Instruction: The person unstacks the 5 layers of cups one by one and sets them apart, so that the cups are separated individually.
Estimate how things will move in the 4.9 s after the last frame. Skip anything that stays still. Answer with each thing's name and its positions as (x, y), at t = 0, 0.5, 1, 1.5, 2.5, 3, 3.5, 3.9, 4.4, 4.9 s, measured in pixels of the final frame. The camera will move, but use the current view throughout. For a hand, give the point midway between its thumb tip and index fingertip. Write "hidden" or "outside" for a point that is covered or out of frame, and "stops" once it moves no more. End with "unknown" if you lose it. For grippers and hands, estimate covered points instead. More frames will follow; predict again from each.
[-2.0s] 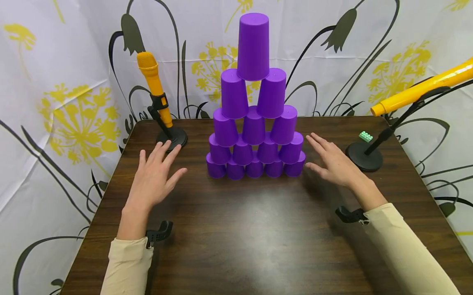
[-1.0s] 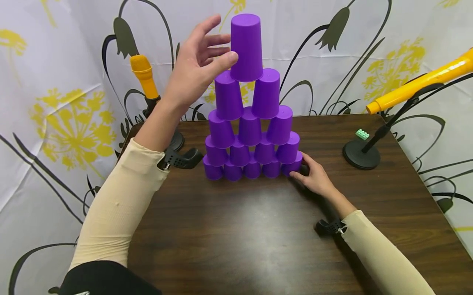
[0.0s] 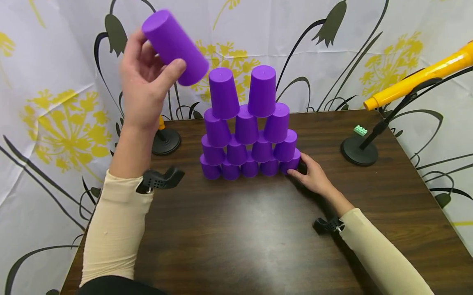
purple plastic cup: (176, 48) (132, 155) (123, 166) (128, 163) stops
purple plastic cup: (224, 93) (224, 93) (224, 93) (224, 93) (224, 93) (152, 110) (144, 159) (143, 164) (142, 164) (146, 164)
left hand: (168, 52) (122, 150) (110, 163) (97, 148) (217, 83) (140, 103) (135, 152) (134, 158) (131, 158) (129, 134)

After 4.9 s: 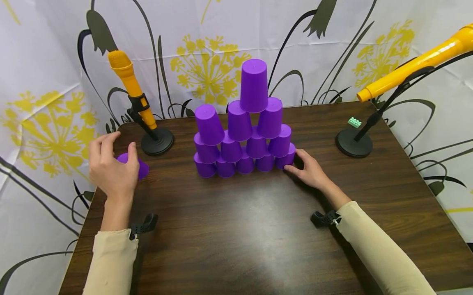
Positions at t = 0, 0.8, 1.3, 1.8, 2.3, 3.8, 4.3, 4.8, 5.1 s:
purple plastic cup: (254, 85) (254, 85) (254, 85) (149, 99) (151, 155) hidden (159, 159) stops
purple plastic cup: (209, 125) (209, 125) (209, 125) (209, 125) (209, 125) (209, 125) (209, 125) (204, 125) (167, 127)
left hand: (119, 135) (247, 73) (246, 76) (135, 89) (139, 149) (164, 125) (199, 118) (189, 118) (153, 121)

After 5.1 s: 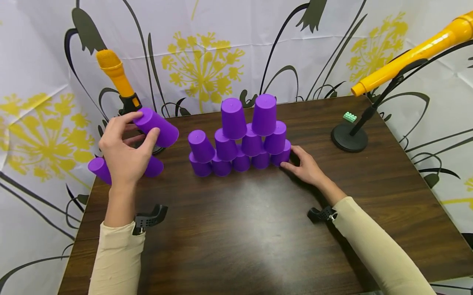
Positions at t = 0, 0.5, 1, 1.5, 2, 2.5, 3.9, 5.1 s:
purple plastic cup: (157, 128) (171, 154) (171, 158) stops
purple plastic cup: (234, 118) (234, 118) (234, 118) (234, 118) (234, 118) (234, 118) (99, 189) (94, 186)
left hand: (145, 122) (160, 150) (162, 154) (157, 153) (189, 121) (229, 114) (85, 181) (89, 165)

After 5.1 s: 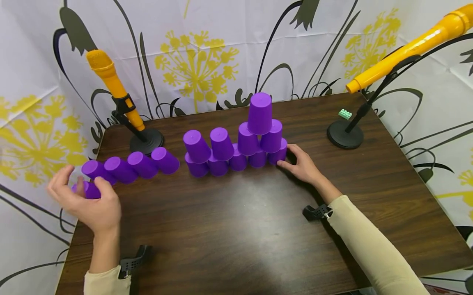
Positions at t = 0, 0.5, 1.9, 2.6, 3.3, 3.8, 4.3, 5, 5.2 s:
purple plastic cup: (260, 113) (260, 113) (141, 176) (116, 189) stops
purple plastic cup: (197, 146) (197, 146) (197, 146) (197, 146) (197, 146) (197, 146) (197, 146) (160, 167) (139, 185)
left hand: (82, 169) (220, 127) (129, 174) (105, 183) (102, 184) (159, 157) (186, 142) (147, 166) (128, 182)

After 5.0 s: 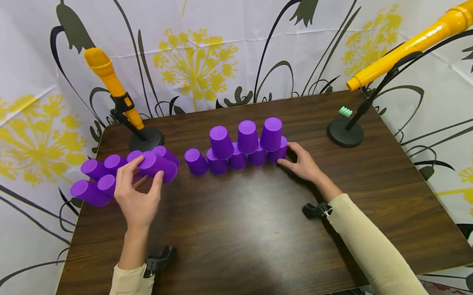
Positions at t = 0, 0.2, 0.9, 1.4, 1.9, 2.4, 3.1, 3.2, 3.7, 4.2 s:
purple plastic cup: (158, 166) (138, 184) (142, 183) stops
purple plastic cup: (221, 143) (221, 143) (221, 143) (221, 143) (221, 143) (222, 142) (166, 166) (164, 172) (164, 177) (165, 177)
left hand: (146, 165) (127, 181) (131, 180) (124, 178) (191, 161) (217, 140) (159, 164) (157, 168) (158, 172) (154, 172)

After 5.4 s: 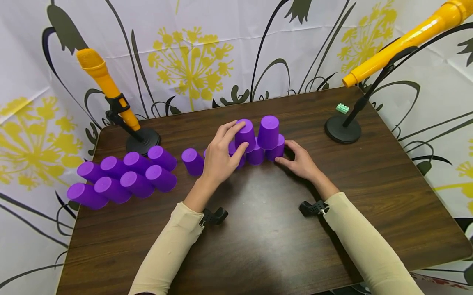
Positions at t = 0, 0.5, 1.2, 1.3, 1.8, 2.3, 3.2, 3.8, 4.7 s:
purple plastic cup: (245, 135) (236, 143) (85, 205) (78, 214) (82, 218) stops
purple plastic cup: (268, 132) (268, 132) (268, 132) (268, 132) (268, 132) (268, 132) (268, 132) (267, 131) (116, 207)
left hand: (237, 134) (225, 141) (70, 200) (61, 207) (68, 212) (58, 208) (252, 133) (258, 129) (102, 203)

